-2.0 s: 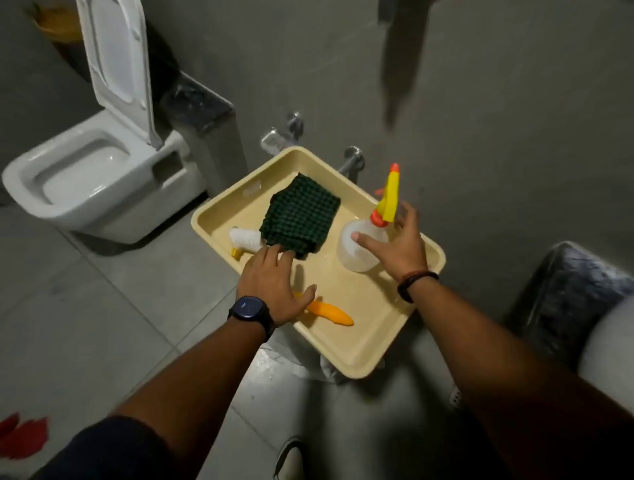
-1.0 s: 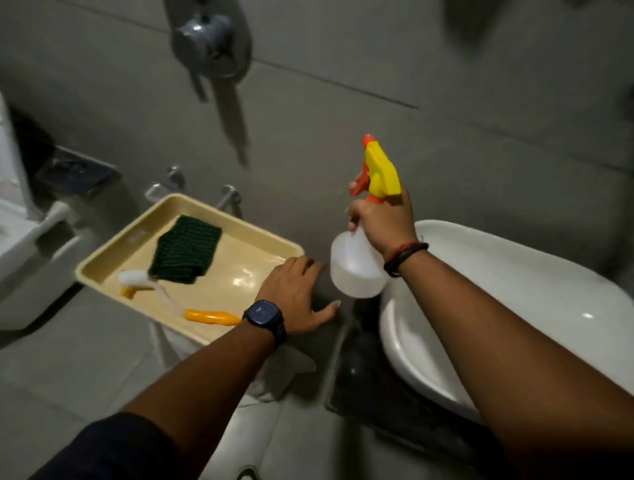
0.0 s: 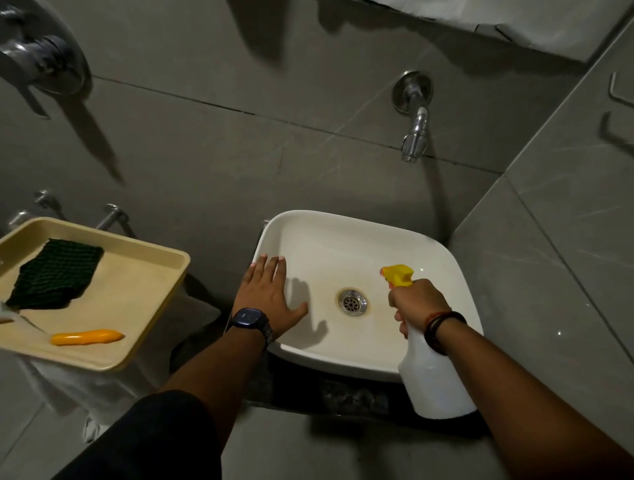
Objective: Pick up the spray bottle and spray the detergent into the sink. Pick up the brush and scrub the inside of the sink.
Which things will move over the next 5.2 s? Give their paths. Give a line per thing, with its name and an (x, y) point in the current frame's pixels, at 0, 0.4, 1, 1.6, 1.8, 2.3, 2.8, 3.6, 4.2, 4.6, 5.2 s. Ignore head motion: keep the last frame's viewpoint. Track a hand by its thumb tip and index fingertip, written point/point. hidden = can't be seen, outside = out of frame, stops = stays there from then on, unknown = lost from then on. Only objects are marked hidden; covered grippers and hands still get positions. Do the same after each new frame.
white spray bottle with yellow trigger head: (424, 351) (400, 361) (446, 381) (399, 347) (322, 268) (125, 252) (113, 263) stops
white scrub brush with orange handle: (51, 337) (51, 337) (51, 337) (51, 337) (51, 337) (51, 337) (51, 337) (59, 310) (330, 294) (338, 317) (412, 335)
left hand: (307, 299)/(280, 254) (308, 300)/(285, 255) (307, 300)/(285, 255) (305, 300)/(288, 263) (270, 285)/(255, 260) (19, 302)/outside (25, 310)/outside (15, 308)/outside (264, 299)/(244, 261) (300, 292)/(267, 250) (308, 299)/(288, 247)
right hand: (395, 295)/(389, 300) (363, 303)/(359, 312) (413, 329)/(411, 333) (368, 296)/(358, 291) (294, 215)/(290, 218) (95, 218)/(100, 202) (72, 240)/(99, 224) (64, 318)/(75, 320) (337, 287)/(346, 314) (346, 315)/(355, 330) (409, 322)/(429, 350)

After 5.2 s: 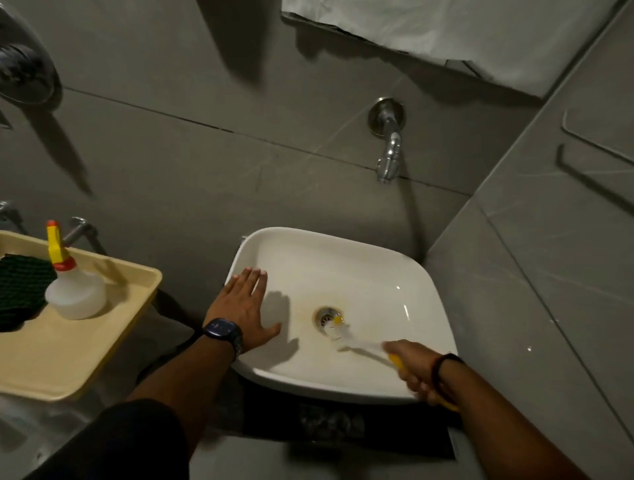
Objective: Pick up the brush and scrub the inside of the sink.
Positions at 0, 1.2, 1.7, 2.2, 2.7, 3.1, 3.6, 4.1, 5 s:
white scrub brush with orange handle: (387, 355) (395, 339) (346, 344) (375, 323) (333, 317) (392, 317) (362, 357) (363, 314) (378, 366)
left hand: (283, 318)/(263, 264) (281, 319)/(264, 264) (279, 319)/(262, 271) (277, 312)/(250, 265) (279, 311)/(251, 263) (277, 312)/(251, 263) (278, 314)/(252, 264) (278, 312)/(252, 263) (270, 319)/(251, 274)
right hand: (384, 342)/(403, 370) (391, 325)/(402, 347) (344, 333)/(360, 350) (370, 312)/(382, 330) (332, 310)/(342, 335) (389, 304)/(407, 324) (361, 344)/(386, 375) (358, 306)/(379, 326) (371, 350)/(389, 378)

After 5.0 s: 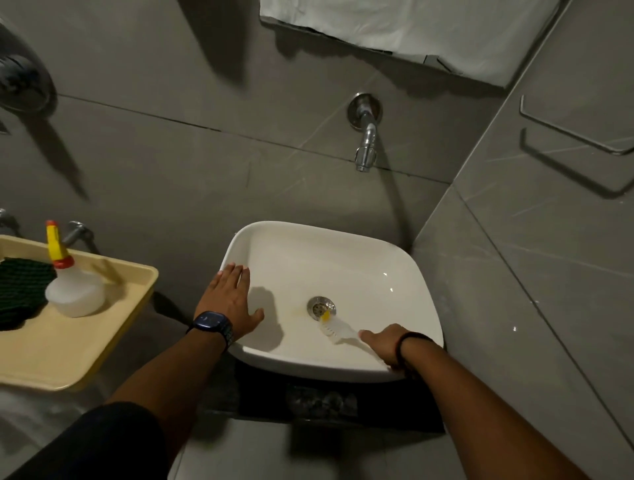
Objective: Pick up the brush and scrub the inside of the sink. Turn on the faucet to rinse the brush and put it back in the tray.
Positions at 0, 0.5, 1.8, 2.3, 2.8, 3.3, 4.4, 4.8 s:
white scrub brush with orange handle: (366, 343) (407, 255) (422, 238) (412, 239) (408, 241) (416, 247) (401, 256) (400, 255)
left hand: (263, 306)/(243, 264) (333, 176)/(327, 180) (378, 151)/(373, 154) (377, 151)/(372, 154) (381, 152)/(372, 159) (378, 157)/(370, 113) stops
right hand: (358, 329)/(377, 355) (401, 245)/(421, 280) (416, 228)/(437, 263) (401, 233)/(430, 263) (404, 232)/(426, 266) (407, 239)/(428, 269) (396, 246)/(424, 273) (392, 250)/(419, 277)

